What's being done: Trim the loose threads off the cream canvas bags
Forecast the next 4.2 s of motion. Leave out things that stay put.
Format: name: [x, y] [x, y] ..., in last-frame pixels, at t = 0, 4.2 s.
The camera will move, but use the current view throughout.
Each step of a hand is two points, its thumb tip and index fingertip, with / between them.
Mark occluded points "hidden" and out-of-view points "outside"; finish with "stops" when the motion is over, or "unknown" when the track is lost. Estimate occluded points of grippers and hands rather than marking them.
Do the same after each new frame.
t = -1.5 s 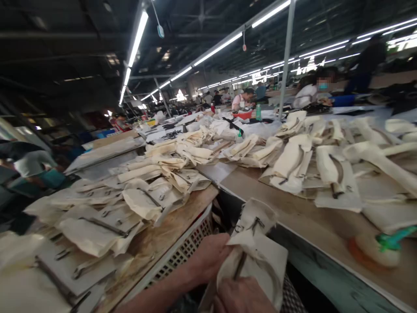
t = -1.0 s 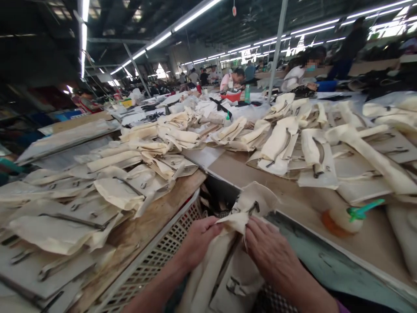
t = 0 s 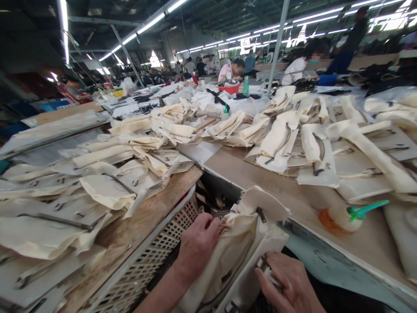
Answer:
cream canvas bag: [236, 254] [210, 254]
left hand: [221, 228]/[220, 228] [205, 237]/[200, 230]
right hand: [262, 269]/[273, 289] [246, 219]/[251, 221]

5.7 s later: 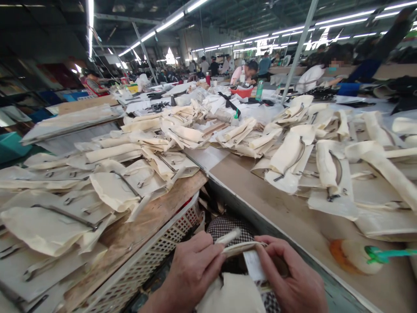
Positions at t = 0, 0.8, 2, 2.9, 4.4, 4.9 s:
cream canvas bag: [236, 283] [246, 285] [239, 287] [237, 257] [222, 254] [229, 256]
left hand: [222, 254]/[225, 261] [258, 250]/[248, 256] [253, 228]/[241, 239] [221, 225]/[236, 199] [216, 218]/[219, 217] [217, 214]/[216, 220]
right hand: [263, 249]/[263, 261] [272, 257]/[268, 263] [263, 222]/[291, 229] [240, 279]/[247, 292] [242, 258]/[230, 239] [246, 247]/[241, 235]

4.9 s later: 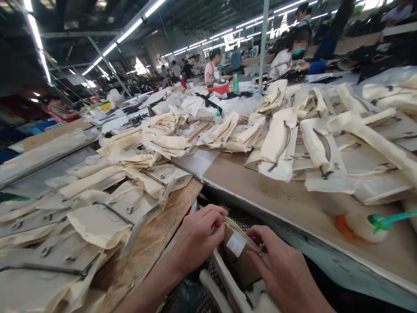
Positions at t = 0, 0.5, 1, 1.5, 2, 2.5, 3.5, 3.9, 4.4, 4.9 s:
cream canvas bag: [239, 270] [239, 275] [241, 281] [246, 281] [247, 278] [244, 288] [231, 275] [232, 276] [226, 284] [225, 285]
left hand: [218, 225]/[218, 232] [217, 234]/[235, 232] [244, 246]/[246, 242] [243, 238]/[247, 241] [242, 234]/[243, 237] [243, 245]/[241, 251] [224, 235]/[226, 240] [221, 234]/[222, 244] [218, 237]/[218, 234] [220, 241]/[216, 241]
right hand: [255, 251]/[248, 240] [256, 253]/[247, 257] [255, 250]/[247, 250] [257, 251]/[253, 240] [258, 250]/[250, 238] [258, 260]/[248, 255] [249, 261]/[238, 250] [250, 261]/[240, 248] [244, 264]/[238, 262] [231, 245]/[234, 263]

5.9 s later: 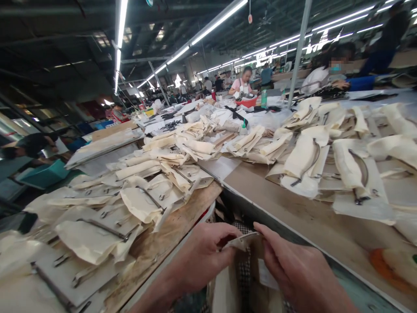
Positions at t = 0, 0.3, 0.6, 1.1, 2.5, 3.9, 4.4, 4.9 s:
cream canvas bag: [244, 278] [254, 284] [258, 282] [244, 284] [230, 276] [247, 280] stops
left hand: [234, 250]/[248, 250] [255, 257]/[264, 257] [261, 252]/[263, 245] [237, 253]/[245, 249] [240, 251]/[244, 247] [249, 248]/[258, 254] [248, 249]/[251, 256] [250, 249]/[251, 255]
right hand: [269, 248]/[255, 229] [286, 254]/[276, 241] [280, 251]/[273, 247] [266, 254]/[260, 243] [257, 250]/[251, 248] [262, 254]/[259, 258] [261, 252]/[256, 254] [262, 251]/[256, 253]

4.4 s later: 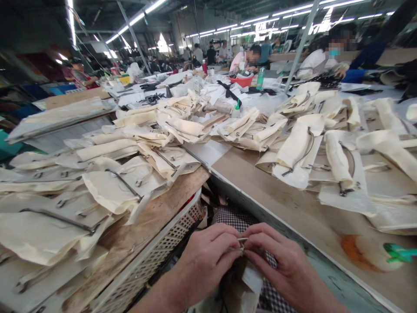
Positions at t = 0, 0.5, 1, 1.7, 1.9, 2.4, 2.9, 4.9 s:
cream canvas bag: [235, 284] [236, 283] [233, 277] [235, 276] [235, 274] [238, 272] [237, 273] [236, 264]
left hand: [236, 249]/[240, 257] [239, 248]/[241, 256] [235, 245]/[239, 246] [238, 251]/[242, 250] [242, 246]/[242, 250] [243, 241]/[241, 254] [247, 242]/[255, 243] [250, 232]/[249, 231]
right hand: [251, 251]/[246, 255] [252, 250]/[246, 253] [254, 243]/[253, 250] [251, 241]/[251, 249] [251, 243]/[250, 250] [252, 242]/[258, 241] [257, 251]/[251, 241] unknown

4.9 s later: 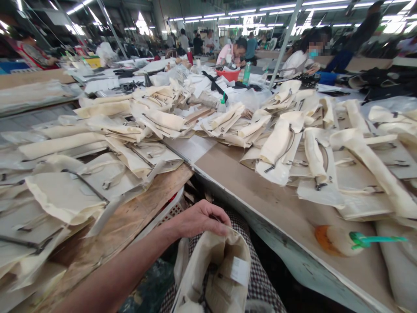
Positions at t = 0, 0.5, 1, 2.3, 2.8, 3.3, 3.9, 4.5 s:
cream canvas bag: [215, 274] [216, 278] [226, 278] [218, 234] [220, 243] [210, 269] [211, 276] [217, 285]
left hand: [231, 236]/[230, 235] [230, 232]/[231, 232] [223, 240]/[227, 248] [210, 229]/[214, 228] [207, 238]/[211, 238] [205, 239]/[213, 231] [209, 233]/[214, 240] [211, 244]/[216, 254]

